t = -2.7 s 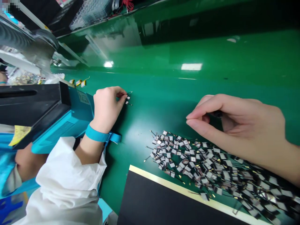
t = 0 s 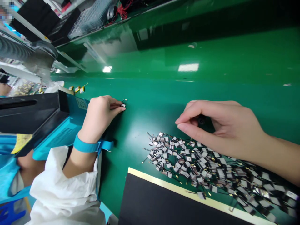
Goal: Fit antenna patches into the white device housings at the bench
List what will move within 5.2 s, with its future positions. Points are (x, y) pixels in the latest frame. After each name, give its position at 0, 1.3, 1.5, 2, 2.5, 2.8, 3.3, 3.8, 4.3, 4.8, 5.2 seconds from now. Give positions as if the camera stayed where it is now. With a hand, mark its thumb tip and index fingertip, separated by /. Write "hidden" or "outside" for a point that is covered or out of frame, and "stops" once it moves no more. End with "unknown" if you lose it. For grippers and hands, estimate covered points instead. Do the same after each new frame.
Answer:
small cluster of antenna patches: (124, 104) (123, 103) (123, 103) (123, 104) (123, 103) (128, 104) (151, 114) stops
left hand: (125, 109)/(122, 105) (126, 108)/(124, 98) (126, 107)/(124, 97) (127, 106)/(126, 97) (126, 107)/(125, 96) (130, 107)/(130, 95) (151, 117)/(158, 105) (152, 118)/(158, 105) (152, 118)/(155, 111) stops
right hand: (181, 124)/(185, 131) (181, 126)/(183, 130) (182, 126)/(184, 130) (180, 126)/(183, 131) (180, 127)/(182, 132) (181, 126)/(182, 131) (161, 120)/(158, 114) (159, 114)/(157, 115) (159, 114)/(159, 116) (159, 114)/(155, 113) (159, 114)/(156, 113)

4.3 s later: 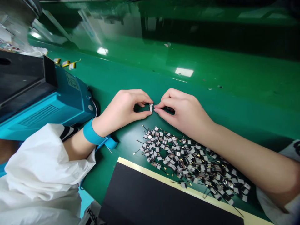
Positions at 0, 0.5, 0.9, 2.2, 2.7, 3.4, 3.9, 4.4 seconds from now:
small cluster of antenna patches: (151, 108) (151, 109) (151, 109) (151, 109) (151, 109) (151, 108) (117, 85) (112, 82)
left hand: (151, 112)/(155, 105) (152, 112)/(155, 108) (152, 112)/(155, 107) (150, 112)/(153, 107) (149, 112)/(152, 106) (150, 111)/(151, 106) (115, 89)/(116, 88) (108, 85)/(108, 86)
right hand: (158, 109)/(157, 111) (158, 109)/(154, 107) (158, 109)/(154, 107) (158, 110)/(155, 106) (158, 110)/(154, 107) (157, 110)/(152, 106) (163, 104)/(156, 96) (164, 104)/(155, 98)

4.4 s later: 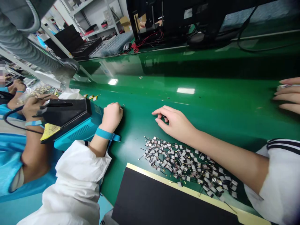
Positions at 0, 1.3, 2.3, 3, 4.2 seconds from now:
white device housing: hidden (281, 95) (171, 111) (170, 112) (167, 113)
left hand: (120, 109)/(120, 109) (154, 122)/(157, 123) (167, 106)/(175, 109) (164, 112)/(172, 109) (165, 111)/(171, 111)
right hand: (159, 119)/(152, 115) (268, 100)/(276, 95) (171, 119)/(166, 105) (172, 117)/(166, 101) (171, 119)/(166, 105)

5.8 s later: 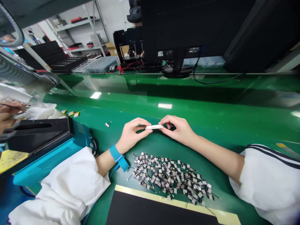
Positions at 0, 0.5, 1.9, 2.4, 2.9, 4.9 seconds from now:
white device housing: (154, 127) (156, 128) (135, 109) (132, 104) (128, 97) (128, 97)
white device housing: hidden hidden hidden hidden outside (213, 107)
left hand: (152, 132)/(151, 127) (152, 135)/(151, 133) (135, 102)/(133, 106) unknown

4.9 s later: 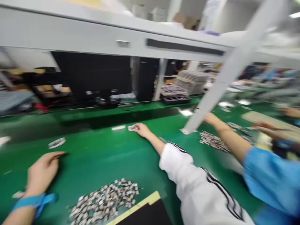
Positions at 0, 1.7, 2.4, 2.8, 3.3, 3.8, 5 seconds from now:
white device housing: (133, 128) (94, 135) stops
antenna patch with thin wire: hidden hidden hidden hidden hidden (81, 194) (79, 188)
right hand: (131, 130)/(132, 127) (126, 128)/(123, 126) (127, 127)/(124, 125) (127, 142)/(122, 139) (138, 183)/(134, 175) (137, 179)/(134, 176) (144, 166)/(140, 165)

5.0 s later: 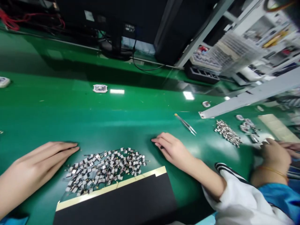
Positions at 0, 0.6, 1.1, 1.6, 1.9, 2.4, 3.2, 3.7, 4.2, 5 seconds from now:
white device housing: (206, 104) (201, 113) (147, 105) (62, 151) (42, 141) (64, 131) (91, 131) (99, 133) stops
antenna patch with thin wire: (79, 149) (76, 150) (80, 138) (82, 129) (87, 127) (94, 134) (100, 133) stops
left hand: (63, 158)/(79, 148) (68, 156)/(78, 151) (76, 141)/(84, 136) (78, 131)/(84, 129) (82, 131)/(87, 127) (92, 139)/(97, 136) (96, 140)/(103, 139) (96, 142)/(102, 137) (99, 138)/(100, 136) (100, 137)/(101, 135)
right hand: (159, 142)/(153, 139) (190, 94)/(202, 101) (154, 110)/(154, 94) (109, 147)/(113, 124) (102, 147)/(98, 131) (110, 129)/(105, 129) (102, 139)/(97, 129) (102, 139)/(98, 128) stops

